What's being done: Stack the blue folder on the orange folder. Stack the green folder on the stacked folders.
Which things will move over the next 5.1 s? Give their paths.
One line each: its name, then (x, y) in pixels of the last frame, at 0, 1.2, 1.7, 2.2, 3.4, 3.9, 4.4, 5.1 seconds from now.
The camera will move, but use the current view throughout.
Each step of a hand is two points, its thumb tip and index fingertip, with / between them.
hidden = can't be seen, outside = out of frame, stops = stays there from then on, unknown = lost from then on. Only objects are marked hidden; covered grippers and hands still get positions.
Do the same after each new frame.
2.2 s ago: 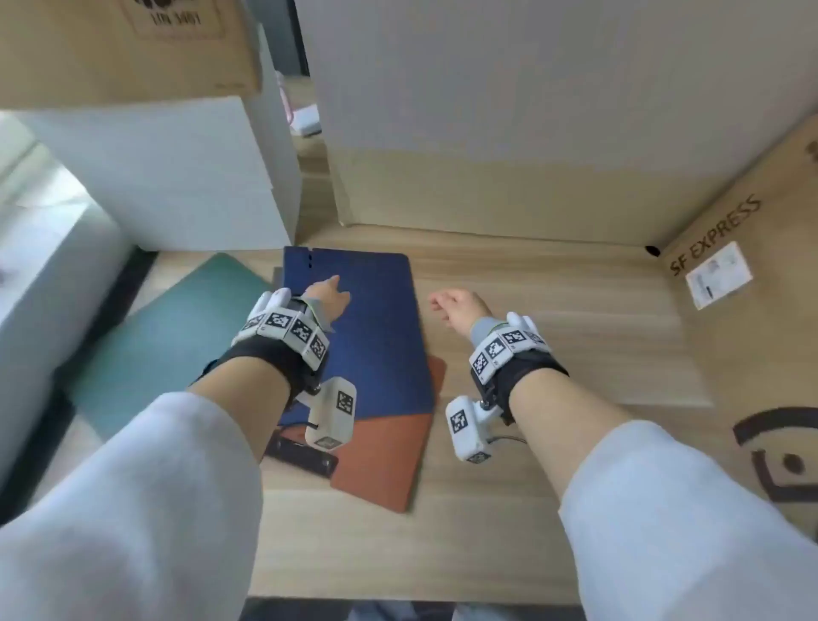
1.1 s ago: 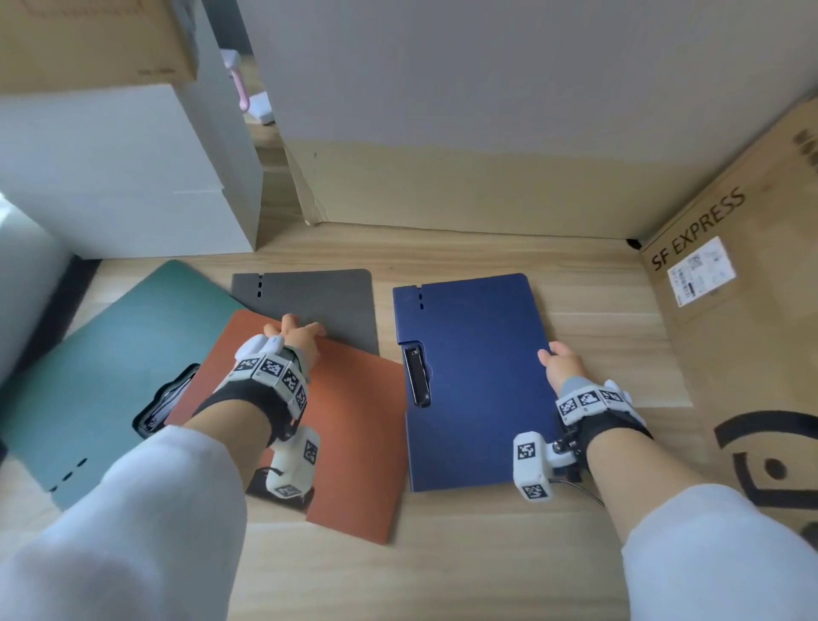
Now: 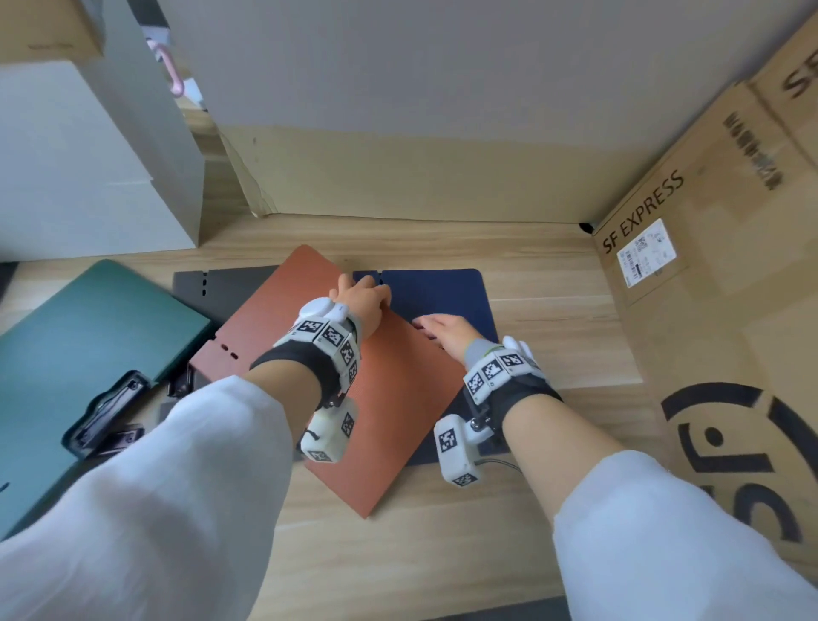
orange folder: (368, 382) (435, 363) stops
green folder: (79, 378) (79, 378) (79, 378) (90, 375) (154, 347) (240, 317) (242, 318) (252, 312)
left hand: (361, 307)/(385, 305) (370, 352)/(364, 349) (282, 350)/(276, 311) (255, 356)/(232, 319) (257, 334)/(305, 292) (265, 359)/(263, 346) (243, 365)/(207, 356) (255, 349)/(249, 352)
right hand: (420, 319)/(413, 322) (500, 371)/(503, 365) (490, 366)/(505, 356) (494, 373)/(508, 360) stops

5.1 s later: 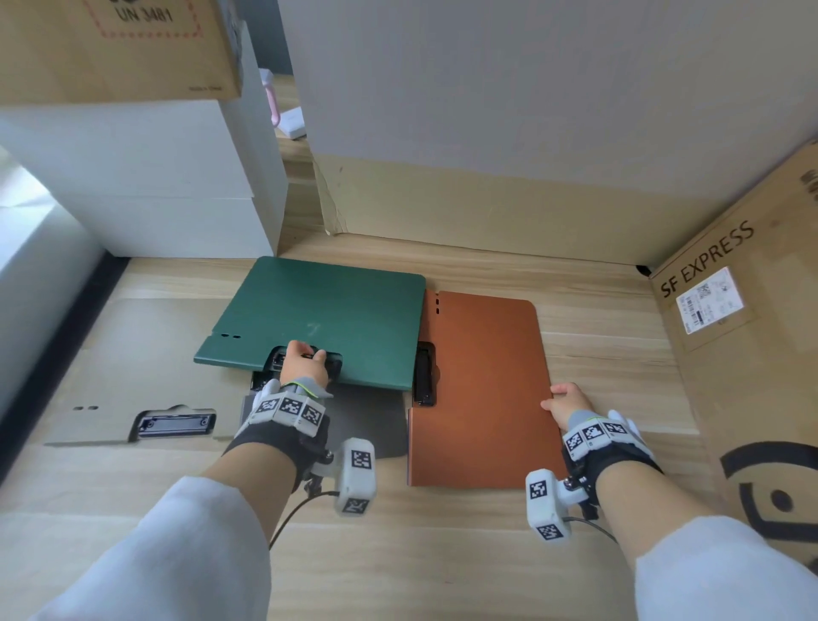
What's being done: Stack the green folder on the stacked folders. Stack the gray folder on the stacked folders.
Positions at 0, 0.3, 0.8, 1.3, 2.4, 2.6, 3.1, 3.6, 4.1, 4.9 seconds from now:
green folder: (322, 320) (341, 321) (452, 351) (485, 384) (479, 384) (479, 384) (479, 384) hidden hidden hidden
gray folder: (364, 415) (364, 415) (364, 415) (364, 415) (333, 365) (330, 364) (362, 330) (469, 381) (474, 384) (462, 379)
left hand: (319, 354)/(314, 356) (329, 353)/(330, 350) (396, 340)/(367, 295) (415, 373)/(412, 339) (268, 361)/(252, 352) (273, 346)/(257, 338) (294, 314)/(279, 306) (412, 362)/(391, 344) (411, 373)/(387, 331) (313, 374)/(284, 353)
right hand: (546, 407)/(554, 394) (546, 408)/(554, 395) (543, 373)/(542, 373) (551, 397)/(554, 392) (551, 404)/(557, 392) (550, 404)/(557, 393) (535, 397)/(540, 393) (528, 393)/(529, 384) (527, 385)/(531, 366) (522, 383)/(527, 361)

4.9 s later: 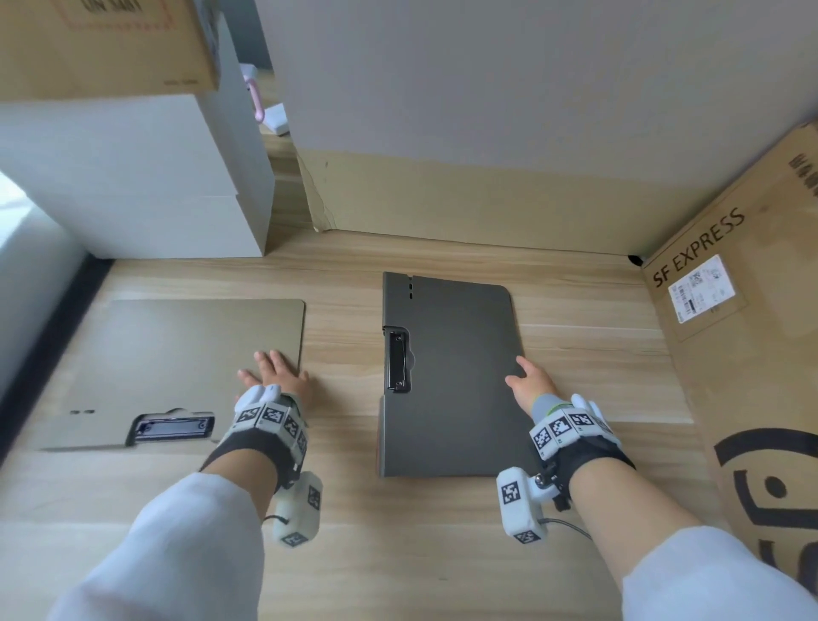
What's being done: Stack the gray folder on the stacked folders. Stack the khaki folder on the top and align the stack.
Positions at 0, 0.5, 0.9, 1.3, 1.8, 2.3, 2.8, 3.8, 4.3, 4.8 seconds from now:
khaki folder: (189, 366) (249, 361) (252, 361) (252, 365) (250, 369) (262, 351) (357, 333) (486, 375) (485, 368) (488, 299)
left hand: (303, 373)/(272, 353) (301, 391)/(295, 365) (252, 411)/(252, 365) (243, 391)/(239, 359) (214, 394)/(190, 403) (210, 356)/(182, 354) (295, 308)/(278, 307) (404, 355)/(379, 334) (401, 352)/(385, 350) (406, 296)/(389, 293)
right hand: (514, 377)/(520, 354) (513, 379)/(518, 358) (515, 380)/(518, 356) (516, 380)/(518, 357) (515, 380)/(520, 356) (514, 379)/(519, 358) (511, 376)/(520, 360) (520, 366)/(527, 359) (512, 356)/(525, 370) (523, 315)/(530, 298)

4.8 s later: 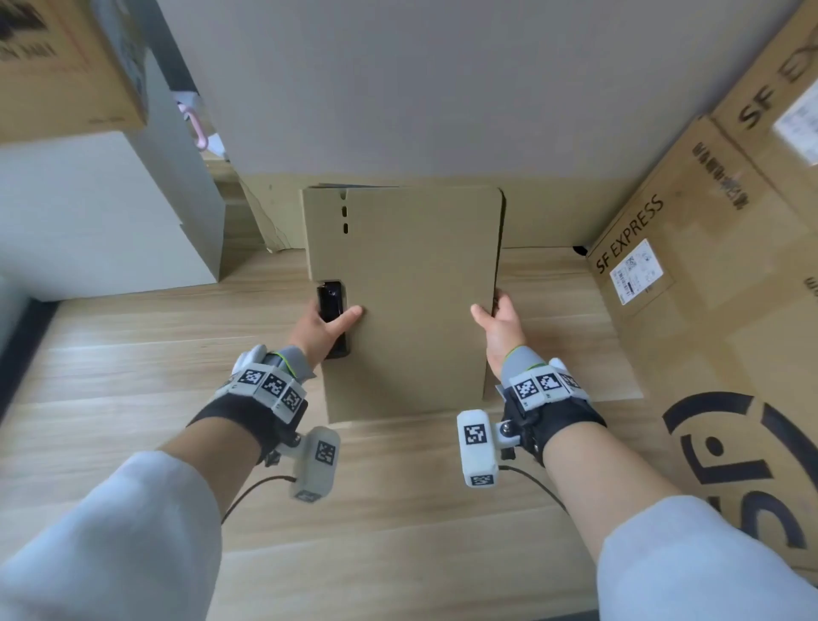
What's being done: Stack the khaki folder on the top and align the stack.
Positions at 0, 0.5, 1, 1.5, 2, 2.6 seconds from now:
khaki folder: (406, 305) (388, 304) (422, 301) (534, 316) (553, 310) (550, 306)
left hand: (359, 308)/(343, 306) (342, 334)/(315, 317) (383, 318)/(355, 304) (512, 320)/(475, 332) (537, 305)/(504, 325) (525, 299)/(481, 314)
right hand: (473, 314)/(479, 297) (441, 323)/(471, 298) (476, 322)/(505, 311) (585, 324)/(606, 323) (600, 312)/(613, 309) (604, 307)/(603, 296)

